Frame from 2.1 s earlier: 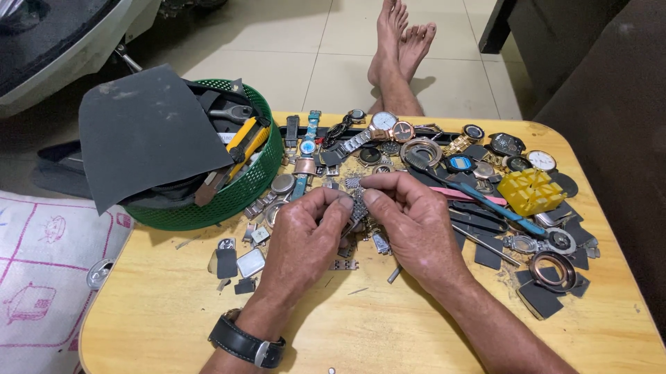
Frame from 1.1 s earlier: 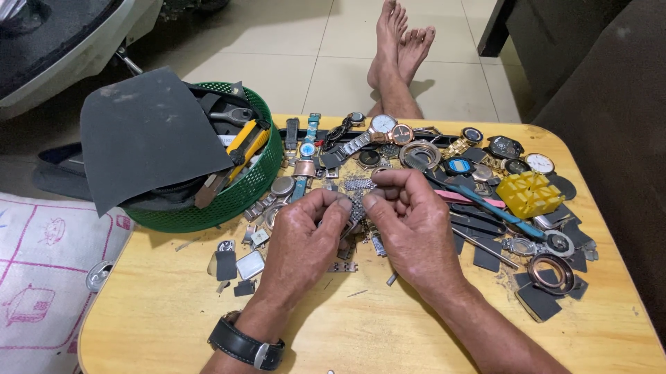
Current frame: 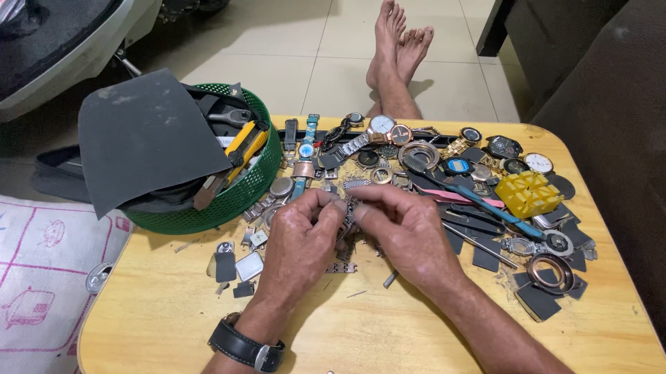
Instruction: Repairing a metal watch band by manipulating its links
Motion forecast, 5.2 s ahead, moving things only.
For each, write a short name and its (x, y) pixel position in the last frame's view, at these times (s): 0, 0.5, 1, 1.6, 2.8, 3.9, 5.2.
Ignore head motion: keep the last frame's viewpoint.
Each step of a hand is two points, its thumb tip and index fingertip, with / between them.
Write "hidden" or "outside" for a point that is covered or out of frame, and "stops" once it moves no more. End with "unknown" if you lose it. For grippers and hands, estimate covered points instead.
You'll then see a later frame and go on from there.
silver metal link watch band: (349, 216) (353, 216) (355, 218) (355, 218) (349, 214) (352, 222) (325, 197)
left hand: (337, 208)/(350, 219) (342, 207)/(354, 217) (345, 212)/(355, 218) (344, 211)/(355, 216) (335, 207)/(348, 210) (347, 206)/(354, 210) (313, 191)/(319, 192)
right hand: (359, 216)/(353, 195) (372, 198)/(366, 182) (365, 202)/(364, 185) (361, 201)/(381, 167) (360, 208)/(368, 186) (358, 211)/(377, 181) (358, 241)/(355, 235)

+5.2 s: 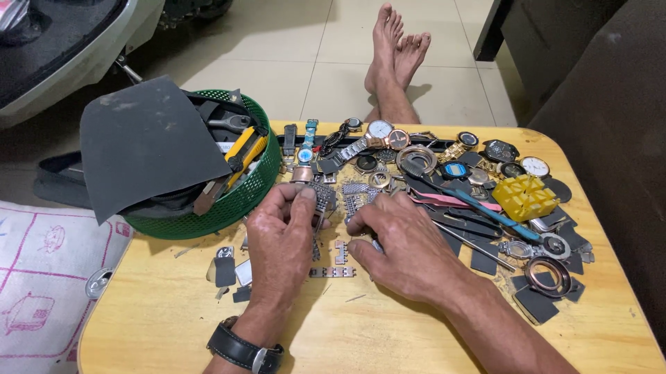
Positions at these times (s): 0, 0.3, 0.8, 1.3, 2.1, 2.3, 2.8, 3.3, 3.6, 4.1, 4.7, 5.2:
silver metal link watch band: (324, 202) (325, 202) (332, 203) (347, 208) (337, 210) (333, 211) (338, 213) stops
left hand: (312, 196)/(318, 197) (314, 195)/(320, 196) (323, 201)/(331, 204) (336, 203)/(345, 208) (325, 202)/(336, 206) (321, 202)/(333, 208) (320, 204)/(332, 210) (321, 204)/(331, 210) (320, 205)/(332, 211) (328, 207)/(335, 213) (332, 206)/(338, 214) (325, 199)/(337, 207)
right hand: (357, 245)/(354, 239) (354, 243)/(364, 254) (364, 215)/(365, 199) (364, 204)/(353, 202) (365, 213)/(353, 205) (365, 221)/(363, 191) (355, 232)/(358, 207) (355, 230)/(360, 210) (357, 229)/(362, 211) (360, 229)/(363, 210) (361, 231)/(359, 228) (367, 217)/(352, 204)

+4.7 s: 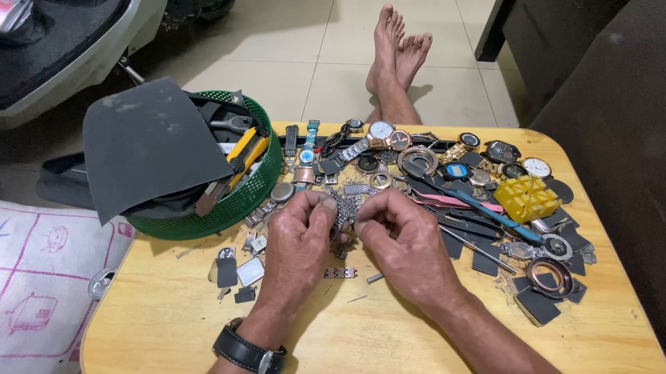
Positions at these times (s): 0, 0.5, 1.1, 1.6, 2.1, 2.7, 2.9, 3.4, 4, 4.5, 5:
right hand: (362, 230)/(360, 228) (368, 217)/(353, 203) (357, 213)/(354, 219) (372, 210)/(365, 191) (359, 223)/(355, 207) (360, 223)/(372, 204) stops

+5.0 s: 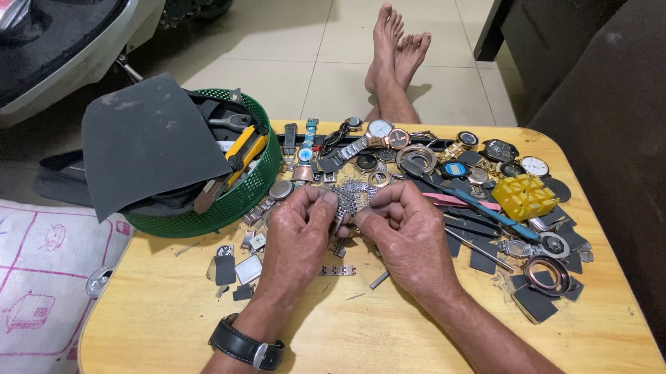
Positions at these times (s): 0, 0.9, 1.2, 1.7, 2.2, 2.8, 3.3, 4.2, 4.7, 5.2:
right hand: (362, 222)/(374, 204) (367, 213)/(365, 191) (363, 211)/(369, 203) (356, 224)/(361, 214) (358, 218)/(366, 206) (358, 218)/(367, 207) (358, 225)/(365, 215) (368, 216)/(371, 180) (353, 228)/(354, 211) (359, 217)/(364, 199)

